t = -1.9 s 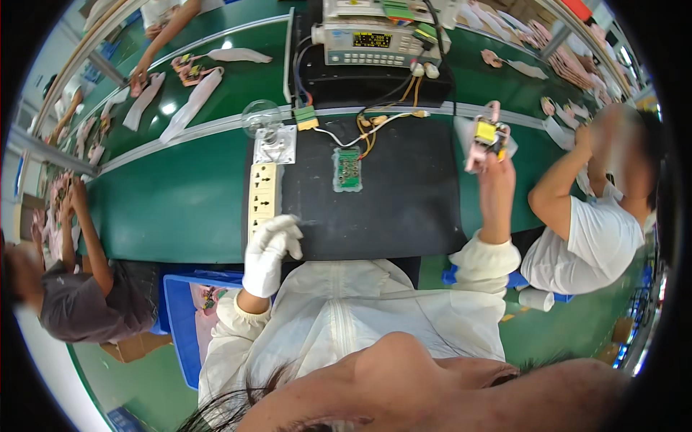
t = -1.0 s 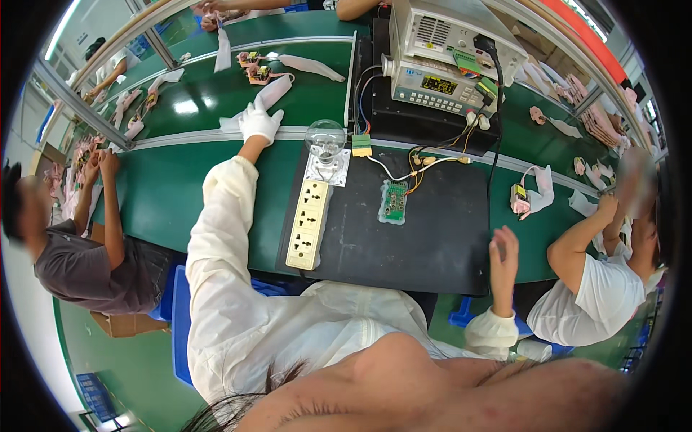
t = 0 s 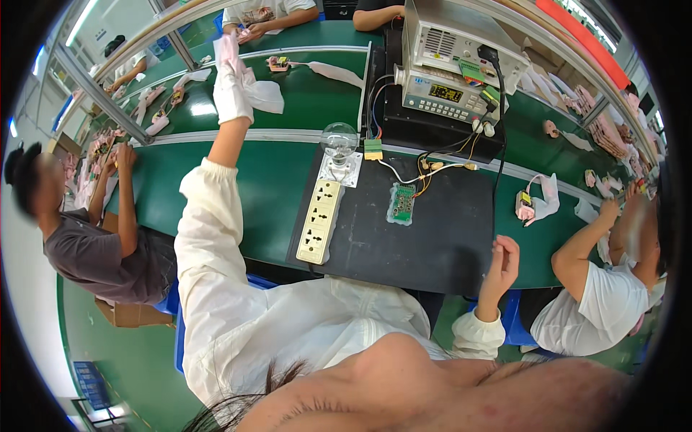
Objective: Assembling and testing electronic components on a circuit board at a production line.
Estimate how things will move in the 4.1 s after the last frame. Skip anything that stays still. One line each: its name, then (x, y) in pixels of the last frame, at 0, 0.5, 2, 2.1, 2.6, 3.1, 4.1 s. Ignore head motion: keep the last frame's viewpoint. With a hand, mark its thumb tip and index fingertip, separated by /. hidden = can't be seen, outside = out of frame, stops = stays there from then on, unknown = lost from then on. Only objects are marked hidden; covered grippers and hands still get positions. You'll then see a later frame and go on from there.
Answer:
pink power adapter with bagged cord: (236, 67) (387, 236) (399, 266) (384, 285) (419, 251) (403, 249) (407, 295)
left hand: (224, 63)/(238, 62) (313, 216)/(328, 181) (376, 274)/(384, 247) (371, 287)/(383, 267) (387, 285)/(398, 239) (382, 268)/(393, 243) (391, 301)/(406, 293)
right hand: (498, 245)/(498, 240) (369, 249)/(389, 213) (396, 296)/(404, 244) (384, 308)/(390, 259) (406, 271)/(418, 233) (388, 265)/(410, 233) (561, 358)/(592, 353)

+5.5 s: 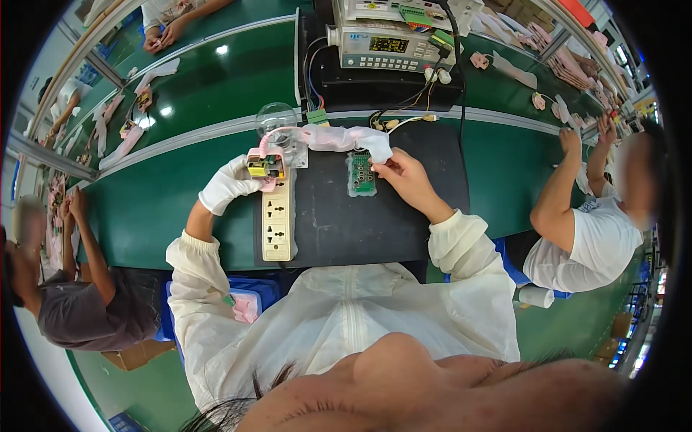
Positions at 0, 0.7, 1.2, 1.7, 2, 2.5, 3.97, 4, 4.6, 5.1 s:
pink power adapter with bagged cord: (267, 166) (263, 170) (268, 180) (266, 181) (264, 181) (263, 181) (264, 181) (264, 181) (245, 176) (351, 194)
left hand: (270, 185)/(271, 160) (268, 192)/(262, 170) (268, 200)/(262, 182) (269, 199)/(262, 184) (267, 199)/(262, 184) (269, 198)/(266, 182) (263, 202)/(262, 183) (263, 202)/(262, 183) (245, 186)/(249, 170) (336, 213)/(339, 194)
right hand: (379, 167)/(377, 160) (377, 177)/(377, 167) (382, 177)/(374, 166) (379, 175)/(374, 169) (378, 176)/(378, 168) (377, 177)/(377, 167) (376, 178)/(375, 165) (377, 177)/(376, 164) (371, 182)/(372, 170) (372, 242)/(368, 210)

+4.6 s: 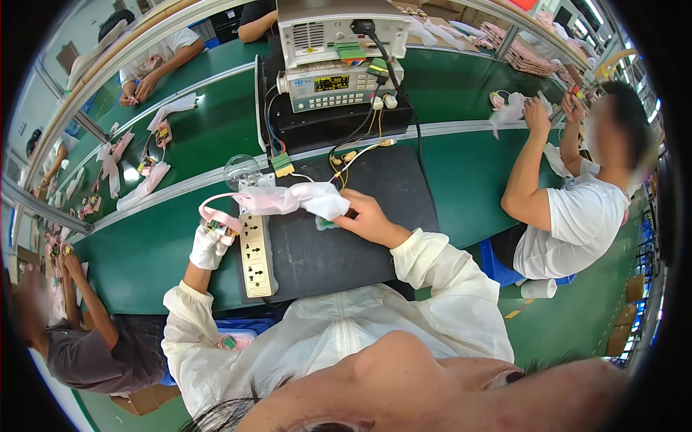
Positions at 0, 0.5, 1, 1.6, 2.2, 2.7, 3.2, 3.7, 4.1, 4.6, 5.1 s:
pink power adapter with bagged cord: (221, 225) (308, 232) (390, 229) (463, 159) stops
pink power adapter with bagged cord: (163, 134) (163, 134) (163, 134) (163, 134) (163, 134) (163, 134) (163, 134) (177, 133) (154, 186) (268, 323) (331, 314)
left hand: (225, 232)/(228, 216) (299, 250)/(303, 232) (346, 258)/(345, 235) (203, 196)/(188, 184) (176, 171)/(156, 171) (174, 153)/(159, 155) (181, 151)/(172, 145) (205, 153)/(197, 152) (145, 166)/(149, 161) (240, 314)/(244, 276) (342, 319)/(327, 291)
right hand: (335, 216)/(335, 204) (339, 271)/(333, 242) (386, 262)/(391, 218) (466, 163)/(466, 173) (410, 224)/(408, 221) (373, 235)/(368, 227) (372, 233)/(367, 226) (370, 233)/(365, 225) (369, 237)/(365, 231) (300, 298)/(306, 245) (314, 313)/(308, 269)

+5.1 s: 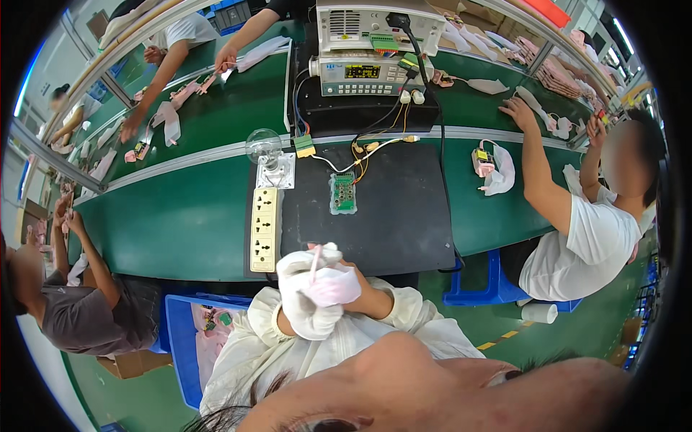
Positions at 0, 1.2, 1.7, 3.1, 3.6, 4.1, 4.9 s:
pink power adapter with bagged cord: (328, 279) (316, 245) (341, 238) (265, 228) (247, 190) (252, 192) (251, 186)
left hand: (339, 297)/(329, 267) (317, 262)/(314, 239) (337, 268)/(337, 244) (271, 239)/(266, 224) (255, 202)/(255, 191) (259, 207)/(257, 188) (255, 211)/(253, 193)
right hand: (313, 292)/(314, 247) (323, 266)/(325, 231) (339, 266)/(335, 223) (349, 259)/(347, 260) (349, 225)/(343, 220) (357, 181)/(355, 176) (354, 194)/(356, 184)

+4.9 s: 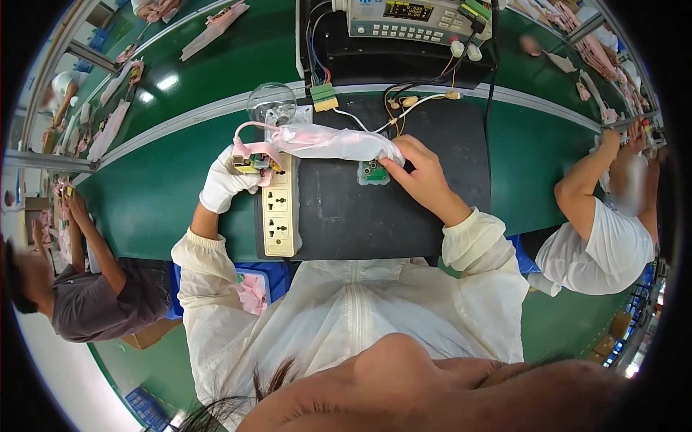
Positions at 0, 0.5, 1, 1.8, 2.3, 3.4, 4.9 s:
pink power adapter with bagged cord: (257, 160) (260, 166) (258, 166) (261, 167) (261, 167) (264, 170) (276, 208)
left hand: (264, 178)/(260, 155) (266, 180)/(252, 160) (271, 184)/(256, 164) (271, 182)/(256, 164) (269, 184)/(257, 166) (250, 180)/(261, 154) (255, 213)/(279, 184)
right hand: (387, 162)/(389, 149) (385, 164)/(388, 150) (387, 161)/(391, 152) (396, 162)/(396, 149) (393, 162)/(390, 152) (392, 163)/(391, 150) (301, 238)/(303, 192)

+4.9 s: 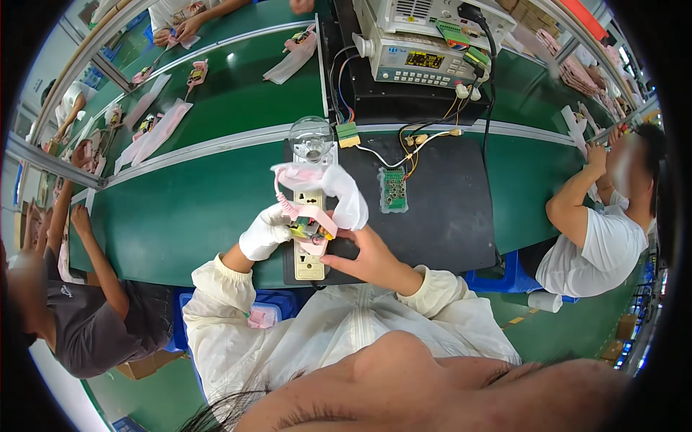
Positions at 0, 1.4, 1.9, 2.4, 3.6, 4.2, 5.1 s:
pink power adapter with bagged cord: (311, 229) (520, 172) stops
pink power adapter with bagged cord: (197, 73) (197, 73) (197, 73) (197, 73) (217, 90) (487, 410) (396, 271)
left hand: (288, 234)/(308, 209) (272, 211)/(298, 204) (243, 165)/(247, 152) (222, 119)/(194, 110) (181, 115)/(184, 102) (199, 277)/(141, 214) (414, 335)/(423, 297)
right hand: (329, 258)/(333, 217) (526, 188)/(524, 183) (523, 190)/(528, 190) (467, 228)/(469, 218) (433, 227)/(431, 216) (413, 256)/(413, 241) (387, 281)/(374, 254)

